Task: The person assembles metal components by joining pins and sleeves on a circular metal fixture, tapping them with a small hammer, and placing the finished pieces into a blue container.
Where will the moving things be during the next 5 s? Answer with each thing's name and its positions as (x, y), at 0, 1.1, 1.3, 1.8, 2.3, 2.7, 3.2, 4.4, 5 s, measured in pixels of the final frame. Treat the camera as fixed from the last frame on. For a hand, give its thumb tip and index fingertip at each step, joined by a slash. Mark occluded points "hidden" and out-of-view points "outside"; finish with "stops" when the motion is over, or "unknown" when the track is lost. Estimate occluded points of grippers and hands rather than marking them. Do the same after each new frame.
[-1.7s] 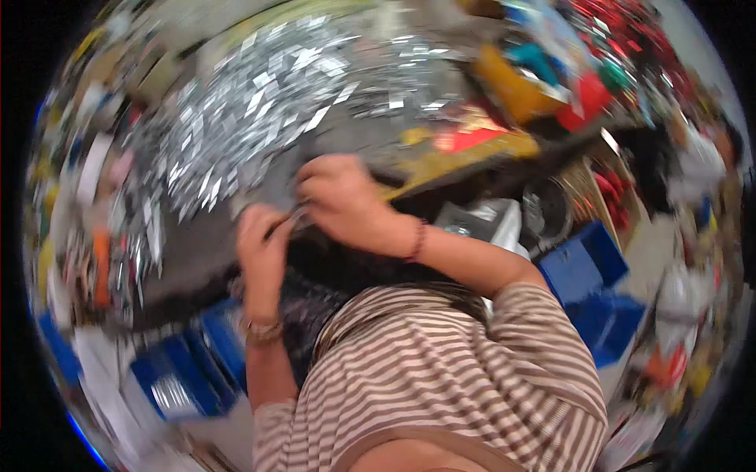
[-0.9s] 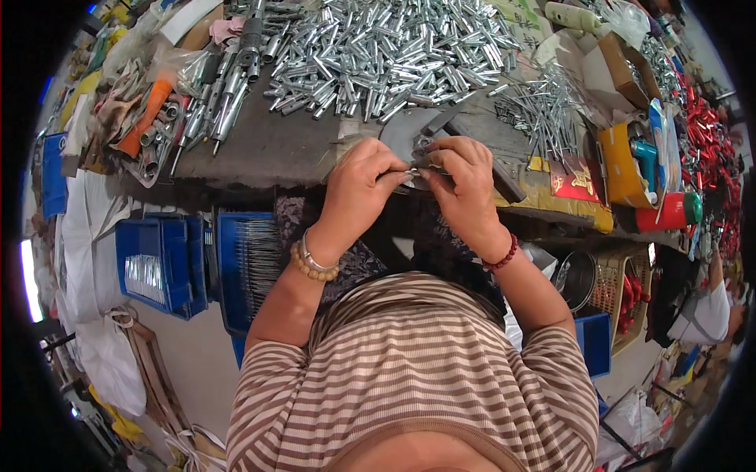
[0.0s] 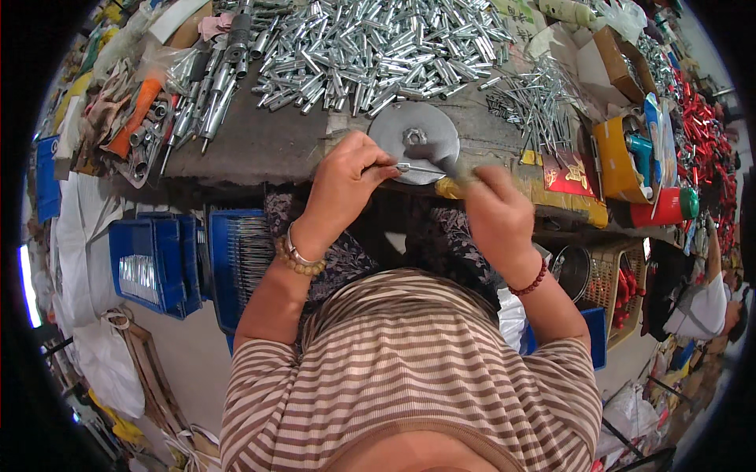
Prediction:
small hammer: (449, 165) (454, 138) stops
silver metal sleeve with pin: (408, 168) (401, 182) (379, 180) (250, 284) hidden hidden hidden hidden hidden
silver metal sleeve: hidden hidden hidden hidden hidden hidden (342, 105) (385, 163) (387, 164)
left hand: (390, 171)/(387, 163) (391, 187)/(377, 155) (380, 189)/(357, 158) (254, 278)/(242, 278) (246, 281)/(236, 283) (258, 177)/(249, 167) (353, 109)/(345, 104) (388, 171)/(382, 159) (383, 169)/(386, 157)
right hand: (470, 192)/(453, 172) (415, 234)/(420, 212) (405, 232)/(408, 208) (438, 173)/(436, 152) (446, 172)/(445, 152) (420, 190)/(417, 174) (479, 185)/(482, 173) (445, 176)/(443, 172) (436, 170)/(434, 168)

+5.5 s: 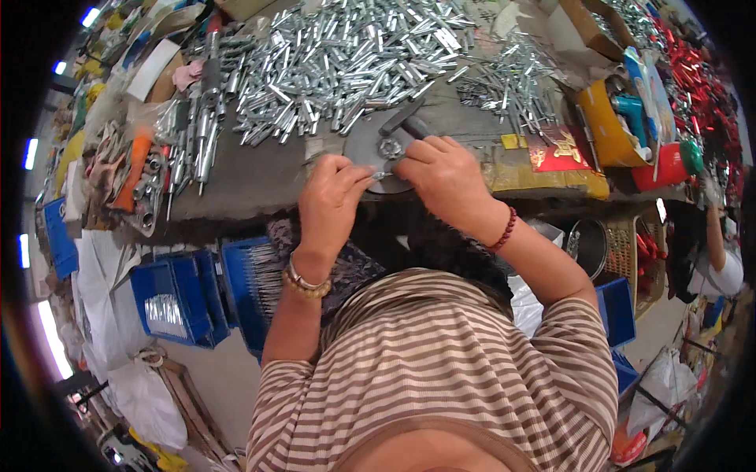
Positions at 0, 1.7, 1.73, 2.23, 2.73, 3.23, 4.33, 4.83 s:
small hammer: (421, 131) (421, 131) (421, 131) (421, 131) (421, 131) (421, 131) (425, 171) (434, 148)
thin metal pin: (387, 175) (393, 175) (393, 174) (397, 176) (397, 172) (392, 174) (402, 173) (412, 170)
right hand: (411, 175)/(406, 173) (470, 110)/(469, 103) (469, 110)/(469, 103) (472, 120)/(469, 109) (402, 169)/(401, 138) (396, 177)/(396, 142) (450, 196)/(432, 180) (449, 170)/(444, 147)

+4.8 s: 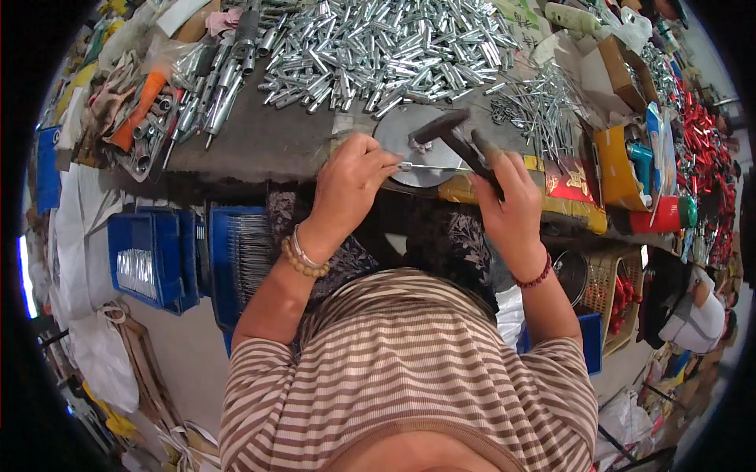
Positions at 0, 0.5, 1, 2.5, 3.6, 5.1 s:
small hammer: (467, 151) (453, 171) (460, 139) (463, 120) (454, 139) (454, 139)
silver metal sleeve: (399, 165) (402, 164) (399, 165) (393, 127) (398, 166) (249, 295)
thin metal pin: (437, 168) (427, 168) (427, 172) (423, 120) (433, 169) (265, 298)
left hand: (391, 170)/(394, 161) (388, 170)/(394, 160) (390, 170)/(395, 158) (392, 130)/(388, 124) (391, 170)/(390, 161) (253, 291)/(244, 294)
right hand: (476, 175)/(477, 152) (473, 204)/(459, 181) (455, 187)/(456, 168) (474, 158)/(468, 144) (463, 173)/(465, 158) (441, 172)/(438, 152)

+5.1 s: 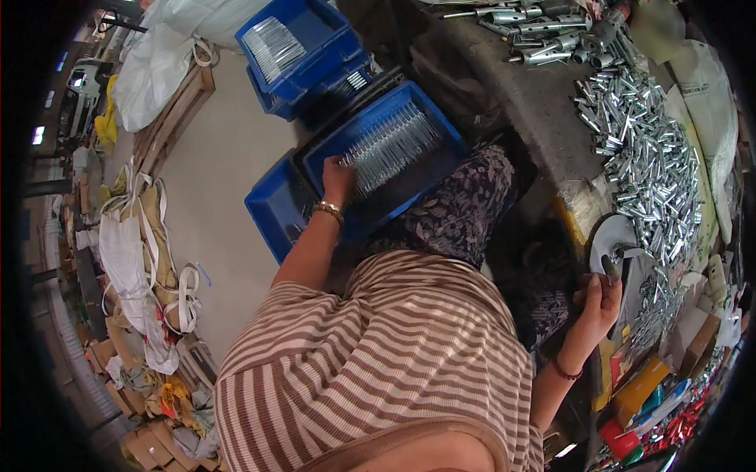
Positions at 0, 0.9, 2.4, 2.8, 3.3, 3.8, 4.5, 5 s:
silver metal sleeve: hidden hidden (612, 265) (597, 248) (590, 238) (588, 242) (588, 242) (585, 249)
thin metal pin: hidden hidden (623, 300) (602, 277) (599, 263) (597, 264) (596, 270) (595, 277)
left hand: (352, 166)/(340, 159) (525, 123)/(523, 112) (606, 268)/(612, 255) (593, 253)/(594, 244) (586, 243)/(593, 236) (583, 240)/(589, 234) (583, 240)/(589, 236) (581, 251)/(584, 246)
right hand: (595, 279)/(604, 265) (583, 279)/(587, 267) (620, 296)/(624, 294) (603, 293)/(611, 293) (600, 285)/(606, 282) (602, 280)/(607, 280) (635, 298)/(640, 298) (631, 295)/(636, 297)

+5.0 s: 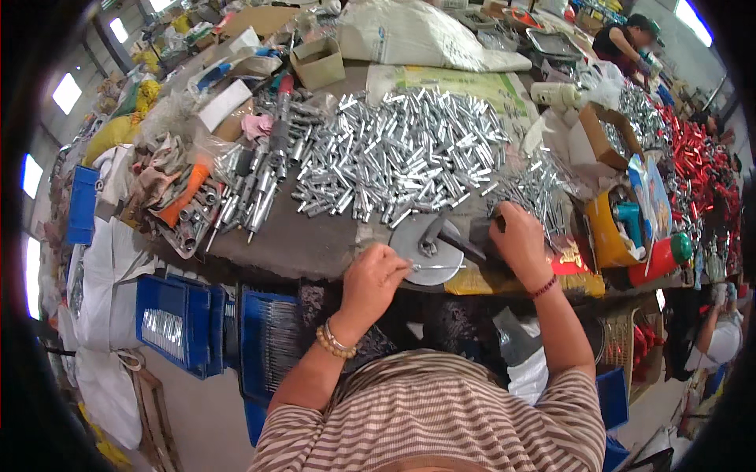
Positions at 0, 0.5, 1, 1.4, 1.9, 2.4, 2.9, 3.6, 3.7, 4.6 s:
small hammer: (455, 242) (455, 242) (455, 242) (455, 242) (455, 242) (452, 253) (463, 256) (458, 245) stops
silver metal sleeve: (409, 267) (408, 257) (409, 263) (410, 262) (408, 261) (409, 261) (410, 260) (409, 263) (407, 264) (299, 305)
thin metal pin: (441, 267) (426, 256) (424, 262) (424, 261) (422, 260) (437, 263) (441, 266) (432, 270) (430, 280) (330, 323)
left hand: (408, 271)/(405, 267) (401, 262)/(396, 259) (406, 269)/(402, 264) (407, 267)/(402, 262) (406, 266)/(402, 260) (405, 266)/(402, 260) (404, 265)/(401, 259) (402, 266)/(401, 257) (400, 266)/(401, 254) (309, 312)/(292, 302)
right hand: (495, 225)/(500, 220) (429, 257)/(433, 248) (425, 266)/(428, 255) (425, 262)/(427, 251) (426, 263)/(426, 251) (469, 268)/(465, 252) (470, 277)/(460, 263) (456, 273)/(455, 262) (447, 294)/(449, 281) (435, 287)/(432, 270)

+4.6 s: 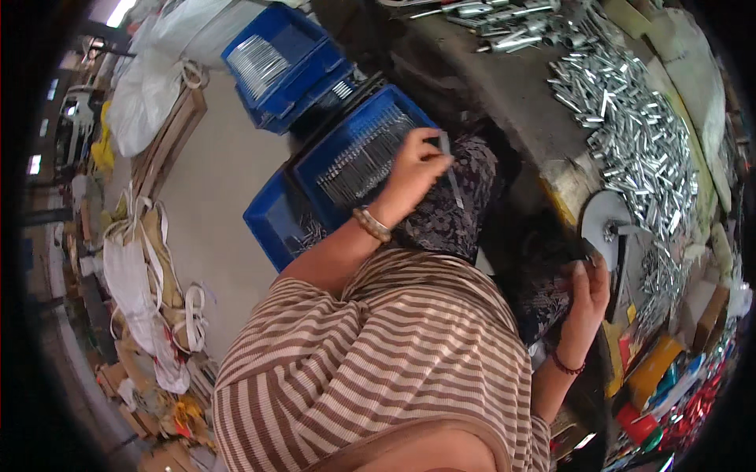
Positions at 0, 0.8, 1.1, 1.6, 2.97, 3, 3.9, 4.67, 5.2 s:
silver metal sleeve: (445, 146) (336, 166) hidden hidden hidden hidden hidden hidden hidden
thin metal pin: (456, 188) (346, 184) hidden hidden hidden hidden hidden hidden hidden
left hand: (450, 161)/(439, 137) (338, 160)/(328, 155) (386, 98)/(381, 97) (585, 121)/(593, 108) (569, 211)/(576, 206) (569, 211)/(575, 206) (571, 217)/(577, 211) stops
right hand: (576, 265)/(582, 248) (586, 263)/(584, 253) (572, 260)/(570, 252) (570, 277)/(568, 268) (640, 279)/(646, 276) (638, 276)/(645, 274) (592, 254)/(598, 253) (595, 251)/(602, 248) (635, 263)/(634, 262)

